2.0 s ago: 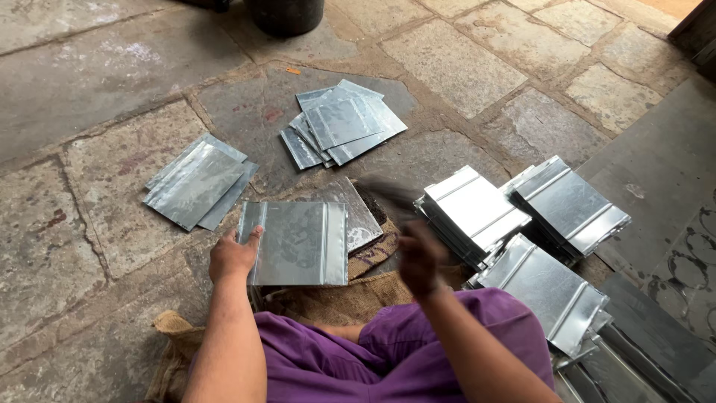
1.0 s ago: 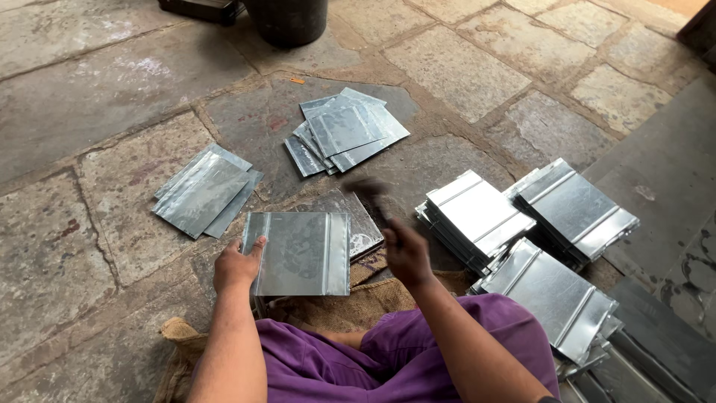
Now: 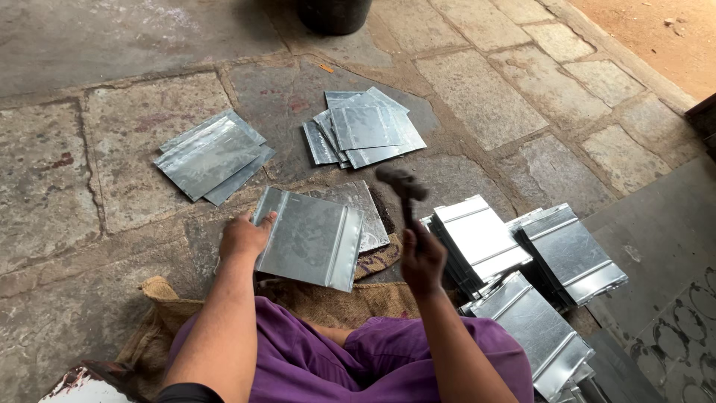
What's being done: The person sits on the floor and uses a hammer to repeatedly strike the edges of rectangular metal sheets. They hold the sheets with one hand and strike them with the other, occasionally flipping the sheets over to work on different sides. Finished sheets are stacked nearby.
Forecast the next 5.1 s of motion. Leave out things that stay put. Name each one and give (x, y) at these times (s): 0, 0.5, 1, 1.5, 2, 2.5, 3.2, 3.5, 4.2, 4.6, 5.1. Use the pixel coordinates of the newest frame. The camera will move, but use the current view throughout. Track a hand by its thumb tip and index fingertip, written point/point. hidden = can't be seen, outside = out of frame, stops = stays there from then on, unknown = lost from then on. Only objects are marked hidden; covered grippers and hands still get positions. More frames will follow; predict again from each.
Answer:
hammer with dark head: (406, 204) (386, 217) (401, 219) (414, 215) (412, 203) (375, 236) (440, 216) (377, 240) (444, 211) (387, 223) (389, 217)
ridged rectangular metal sheet: (308, 238) (312, 239) (313, 219) (328, 219) (306, 210) (294, 204) stops
left hand: (271, 215)/(246, 217) (278, 213)/(252, 215) (273, 202)/(276, 215) (263, 221)/(267, 199) (272, 209)/(251, 207) (262, 200)/(231, 200) (265, 202)/(233, 199) (265, 200)/(233, 197) (265, 202)/(234, 200) (262, 198)/(237, 193) (262, 201)/(238, 199)
right hand: (406, 232)/(404, 222) (395, 244)/(400, 240) (404, 244)/(408, 245) (412, 240)/(413, 243) (412, 243)/(412, 238) (385, 264)/(387, 249) (429, 257)/(429, 246) (385, 268)/(389, 255) (429, 249)/(428, 241) (390, 254)/(399, 237) (394, 253)/(393, 248)

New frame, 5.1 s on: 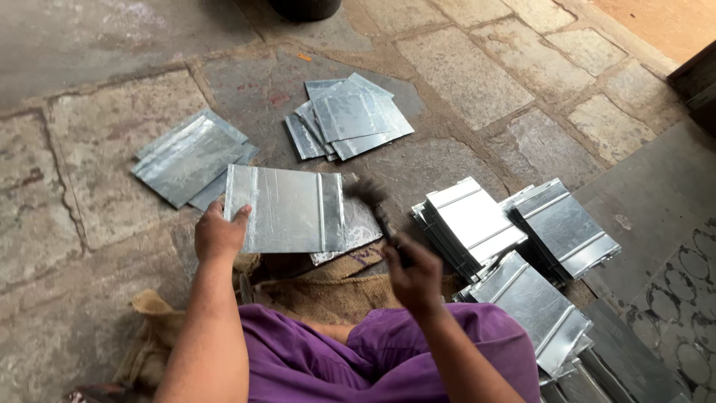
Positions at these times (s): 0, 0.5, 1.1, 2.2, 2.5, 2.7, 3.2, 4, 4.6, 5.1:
hammer with dark head: (379, 213) (371, 223) (417, 202) (438, 211) (383, 212) (446, 214) (428, 214) (378, 212) (389, 203) (383, 204)
ridged rectangular metal sheet: (284, 209) (286, 213) (288, 214) (288, 220) (286, 217) (286, 221) (287, 222) (288, 225) stops
right hand: (387, 249)/(386, 244) (383, 252)/(385, 239) (415, 247)/(417, 231) (421, 248)/(421, 233) (387, 242)/(386, 236) (427, 249)/(428, 235) (417, 252)/(420, 236) (381, 239)/(381, 233) (395, 239)/(395, 231) (390, 236)/(391, 229)

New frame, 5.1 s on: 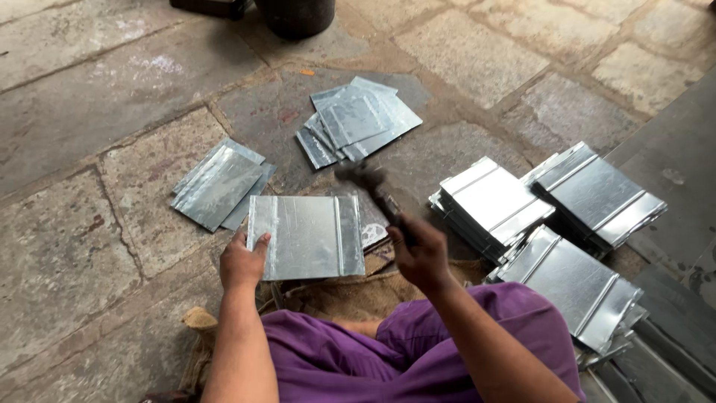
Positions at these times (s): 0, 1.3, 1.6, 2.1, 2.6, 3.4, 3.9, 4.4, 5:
hammer with dark head: (379, 198) (375, 209) (398, 195) (384, 201) (382, 196) (387, 211) (373, 218) (381, 211) (389, 217)
left hand: (271, 234)/(245, 235) (270, 232)/(242, 234) (269, 234)/(249, 237) (273, 238)/(253, 242) (274, 233)/(256, 240) (265, 234)/(254, 243) (260, 230)/(248, 238) (259, 238)/(248, 249) (258, 229)/(253, 237)
right hand: (391, 228)/(392, 221) (386, 232)/(389, 226) (396, 219)/(395, 216) (387, 224)/(390, 218) (393, 222)/(397, 219) (391, 239)/(392, 237) (387, 238)/(387, 234) (394, 239)/(394, 233) (396, 245)/(395, 241)

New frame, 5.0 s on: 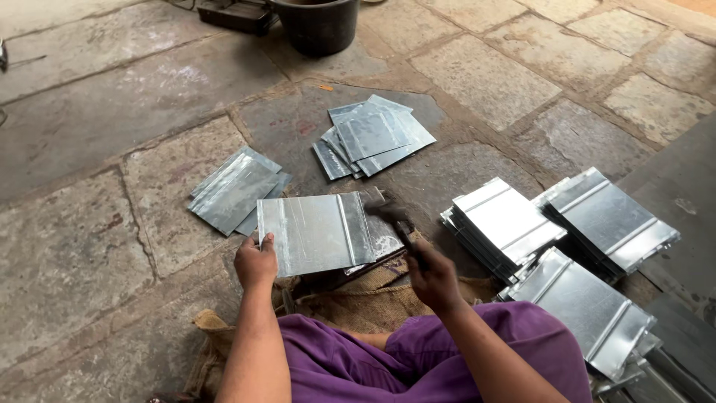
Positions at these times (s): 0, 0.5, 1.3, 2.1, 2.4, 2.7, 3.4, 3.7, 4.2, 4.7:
hammer with dark head: (401, 229) (385, 242) (394, 245) (389, 231) (620, 256) (377, 256) (395, 231) (472, 273) (512, 266) (542, 248)
left hand: (270, 234)/(264, 241) (268, 232)/(263, 244) (269, 233)/(262, 243) (288, 231)/(263, 238) stops
right hand: (405, 257)/(405, 253) (403, 262)/(402, 254) (409, 268)/(410, 263) (405, 266)/(406, 253) (501, 277)/(503, 249) (396, 284)/(402, 272) (407, 264)/(405, 256) (423, 279)/(422, 264) (447, 279)/(445, 260) (472, 275)/(476, 255)

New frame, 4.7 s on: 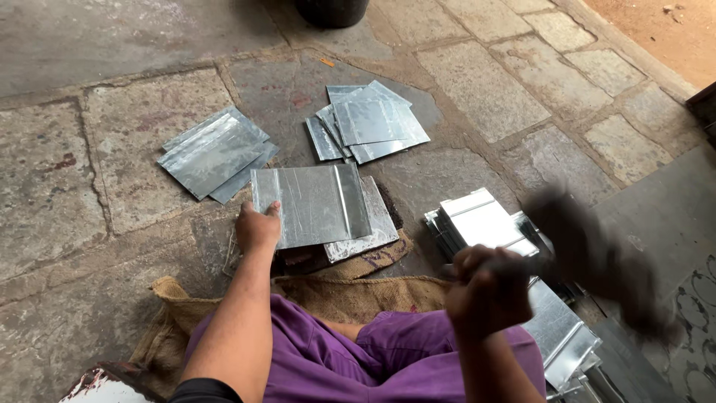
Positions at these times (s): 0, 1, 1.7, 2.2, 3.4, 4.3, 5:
hammer with dark head: (556, 266) (425, 206) (549, 242) (476, 193) (534, 223) (377, 212) (431, 187)
right hand: (479, 280)/(487, 262) (425, 252)/(424, 244) (482, 263)/(484, 250) (448, 248)/(447, 239) (474, 259)/(476, 242) (387, 252)/(388, 243) (429, 238)/(427, 232)

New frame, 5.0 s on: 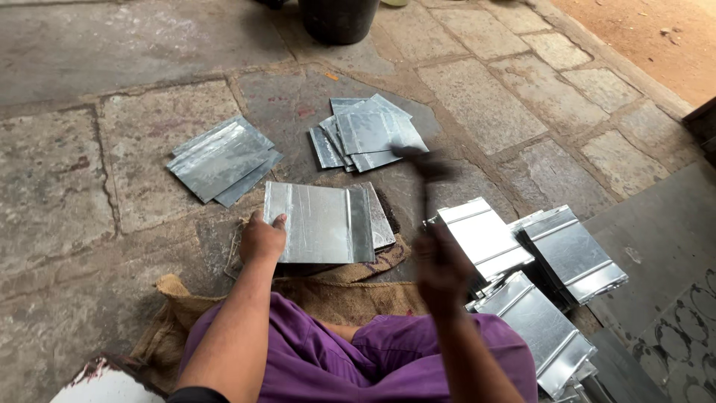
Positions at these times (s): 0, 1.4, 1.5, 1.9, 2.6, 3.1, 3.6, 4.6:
hammer with dark head: (426, 190) (469, 192) (540, 270) (399, 194) (455, 178) (387, 203) (370, 227) (588, 251)
right hand: (424, 240)/(422, 234) (451, 237)/(436, 236) (470, 267)/(458, 252) (408, 230)/(402, 240) (437, 235)/(431, 239) (406, 237)/(397, 253) (395, 247)/(391, 258) (506, 268)/(490, 245)

